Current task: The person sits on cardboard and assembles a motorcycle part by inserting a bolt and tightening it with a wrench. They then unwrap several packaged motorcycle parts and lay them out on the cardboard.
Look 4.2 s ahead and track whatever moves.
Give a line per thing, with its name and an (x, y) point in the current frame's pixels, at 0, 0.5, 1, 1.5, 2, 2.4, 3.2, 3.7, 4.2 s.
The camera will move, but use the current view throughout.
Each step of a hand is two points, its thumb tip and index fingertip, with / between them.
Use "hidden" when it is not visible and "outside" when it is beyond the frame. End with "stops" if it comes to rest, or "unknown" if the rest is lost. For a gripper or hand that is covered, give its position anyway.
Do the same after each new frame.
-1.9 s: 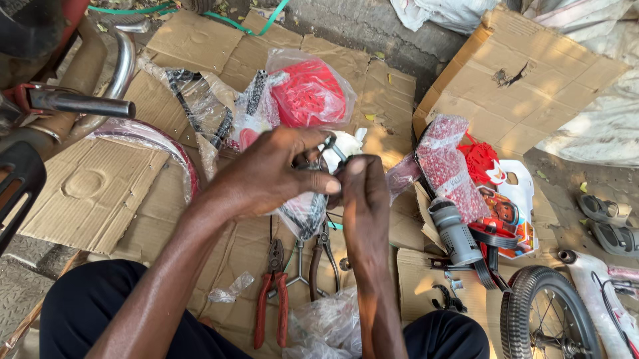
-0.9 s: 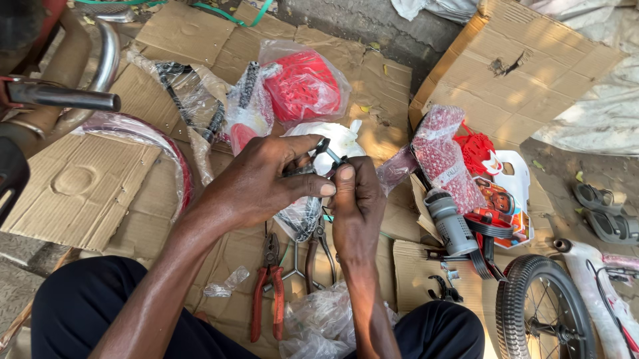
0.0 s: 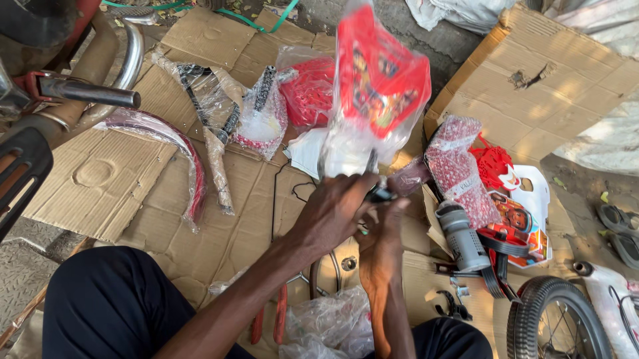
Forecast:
red backrest with metal clamp frame in plastic bag: (373, 95) (379, 143) (384, 140) (384, 142) (369, 142) stops
bubble-wrapped bicycle saddle with black post: (261, 120) (261, 120) (279, 106) (283, 154) (258, 211) (256, 202) stops
left hand: (370, 207)/(375, 181) (275, 144)/(267, 123) (272, 89)/(260, 78) (284, 132)/(275, 113) (277, 209)/(272, 189) (280, 189)/(266, 187) (261, 181)/(255, 186) (279, 186)/(273, 167) (283, 217)/(272, 200)
right hand: (403, 206)/(381, 185) (339, 216)/(345, 223) (358, 210)/(356, 211) (365, 212)/(365, 204) (285, 199)/(288, 193) (293, 188)/(293, 188) (300, 187)/(302, 188) (298, 185)/(296, 185) (290, 188)/(296, 183)

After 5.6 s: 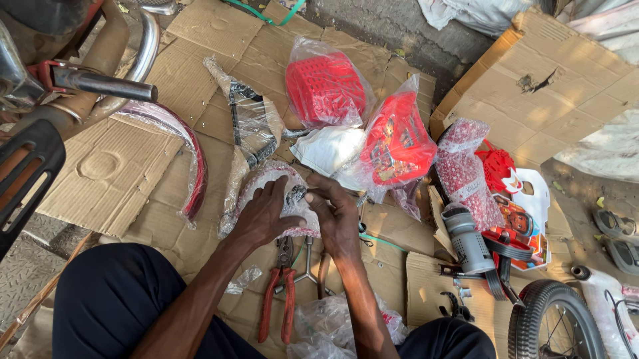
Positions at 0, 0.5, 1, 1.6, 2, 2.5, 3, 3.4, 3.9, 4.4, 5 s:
left hand: (306, 224)/(283, 178) (292, 198)/(284, 201) (280, 200)/(272, 199) (273, 198)/(268, 195) (273, 206)/(280, 197) (279, 216)/(282, 199) (283, 220)/(292, 200) (278, 219)/(292, 200) (269, 206)/(270, 202) (284, 221)/(282, 202) (282, 214)/(284, 201)
right hand: (307, 198)/(311, 181) (304, 181)/(304, 184) (299, 205)/(296, 199) (298, 210)/(296, 204) (302, 215)/(299, 208) (301, 216)/(296, 207) (306, 220)/(299, 213) (295, 217)/(298, 213) (296, 214)/(299, 206) stops

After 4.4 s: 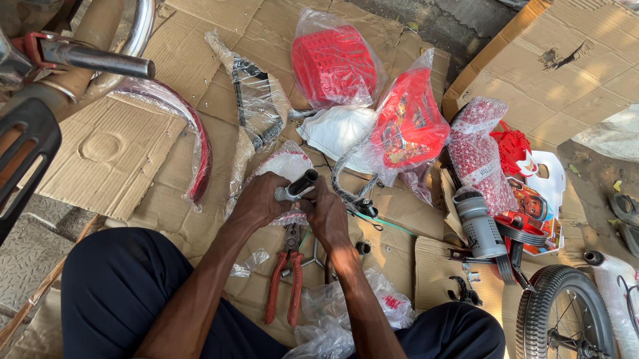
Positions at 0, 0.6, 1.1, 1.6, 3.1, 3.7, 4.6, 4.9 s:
bubble-wrapped bicycle saddle with black post: (285, 179) (284, 181) (285, 179) (286, 178) (297, 179) (292, 193) (286, 212) (281, 208)
yellow screwdriver with green handle: hidden hidden hidden hidden hidden (429, 271) (402, 337) (432, 256)
left hand: (289, 208)/(287, 188) (287, 200)/(289, 187) (286, 201)/(291, 189) (286, 197)/(290, 183) (307, 180)/(284, 161) (312, 202)/(299, 187) (288, 220)/(274, 191) (285, 210)/(270, 189)
right hand: (299, 201)/(301, 190) (303, 198)/(300, 191) (300, 200)/(299, 189) (299, 194)/(301, 187) outside (456, 326)/(466, 325) (411, 319)/(391, 295) (489, 304)/(431, 256)

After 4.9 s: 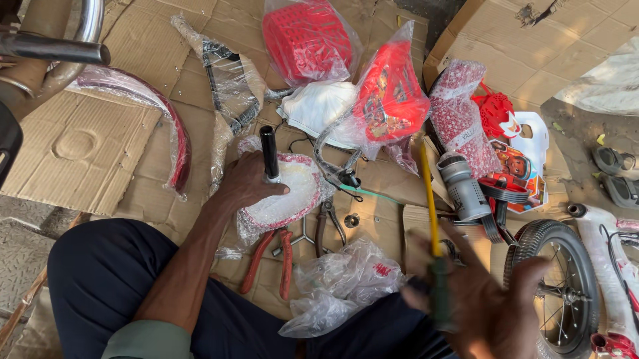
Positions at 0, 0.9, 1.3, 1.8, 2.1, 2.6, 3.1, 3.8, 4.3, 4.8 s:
bubble-wrapped bicycle saddle with black post: (282, 191) (282, 189) (281, 187) (287, 185) (285, 188) (280, 184) (281, 182) (281, 181) (278, 170) (250, 195)
yellow screwdriver with green handle: (433, 224) (320, 247) (318, 240) (331, 227) (331, 236) (328, 221) (326, 224) (332, 228) (324, 234) (317, 248)
left hand: (285, 194)/(268, 174) (289, 193)/(271, 168) (289, 189)/(271, 168) (289, 191)/(273, 166) (286, 195)/(275, 168) (286, 190)/(274, 169) (284, 188)/(271, 167) (282, 186)/(269, 163) (281, 174)/(263, 161) (246, 185)/(245, 175)
right hand: (491, 263)/(433, 225) (336, 294)/(342, 264) (335, 284)/(340, 257) (368, 273)/(355, 242) (355, 271)/(357, 252) (359, 261)/(362, 240) (358, 259)/(356, 255) (373, 251)/(354, 261) (352, 274)/(347, 276) (343, 227)/(342, 222)

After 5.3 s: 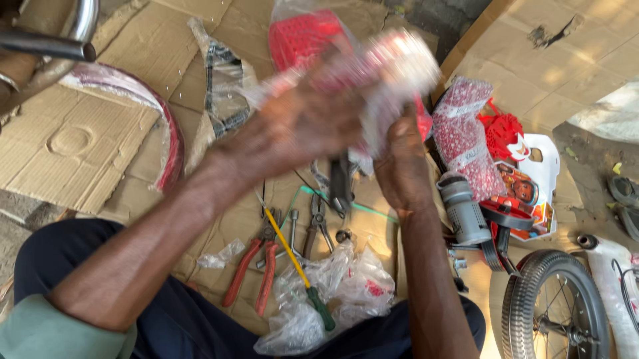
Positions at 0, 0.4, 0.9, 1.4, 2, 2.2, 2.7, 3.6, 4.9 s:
red backrest with metal clamp frame in plastic bag: (421, 120) (421, 120) (376, 96) (345, 129) (322, 161) (275, 152) (235, 174) (276, 174) (270, 185)
bubble-wrapped bicycle saddle with black post: (364, 80) (387, 135) (415, 149) (391, 100) (367, 129) (361, 97) (323, 117) (346, 111) (338, 122)
left hand: (329, 60)/(366, 57) (366, 192)/(391, 171) (336, 192)/(340, 168) (307, 170)/(293, 139) (289, 142)/(279, 105) (278, 76)/(271, 24) (317, 30)/outside (347, 22)/(328, 41) (355, 75)/(326, 67)
right hand: (411, 123)/(398, 89) (395, 146)/(398, 134) (435, 135)/(447, 136) (399, 99)/(408, 101) (368, 77)/(373, 95) (438, 47)/(387, 35) (403, 47)/(371, 41) (430, 106)/(394, 76) (433, 57)/(390, 59)

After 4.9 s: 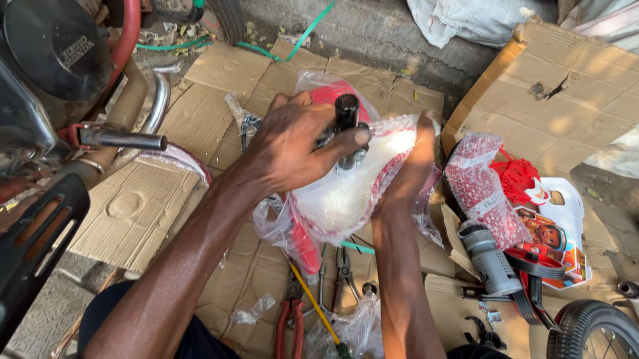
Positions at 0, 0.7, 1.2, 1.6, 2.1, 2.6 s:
red backrest with metal clamp frame in plastic bag: (298, 234) (297, 231) (302, 226) (301, 225) (301, 218) (294, 222)
bubble-wrapped bicycle saddle with black post: (354, 175) (346, 158) (329, 157) (333, 158) (334, 156) (339, 158)
left hand: (364, 142)/(341, 134) (368, 116)/(341, 123) (355, 101)/(325, 115) (362, 97)/(321, 115) (359, 96)/(334, 96) (372, 99)/(335, 118)
right hand: (433, 118)/(396, 121) (437, 116)/(434, 119) (340, 134)/(359, 119) (354, 124)/(358, 134) (354, 126)/(349, 133) (355, 127)/(359, 146)

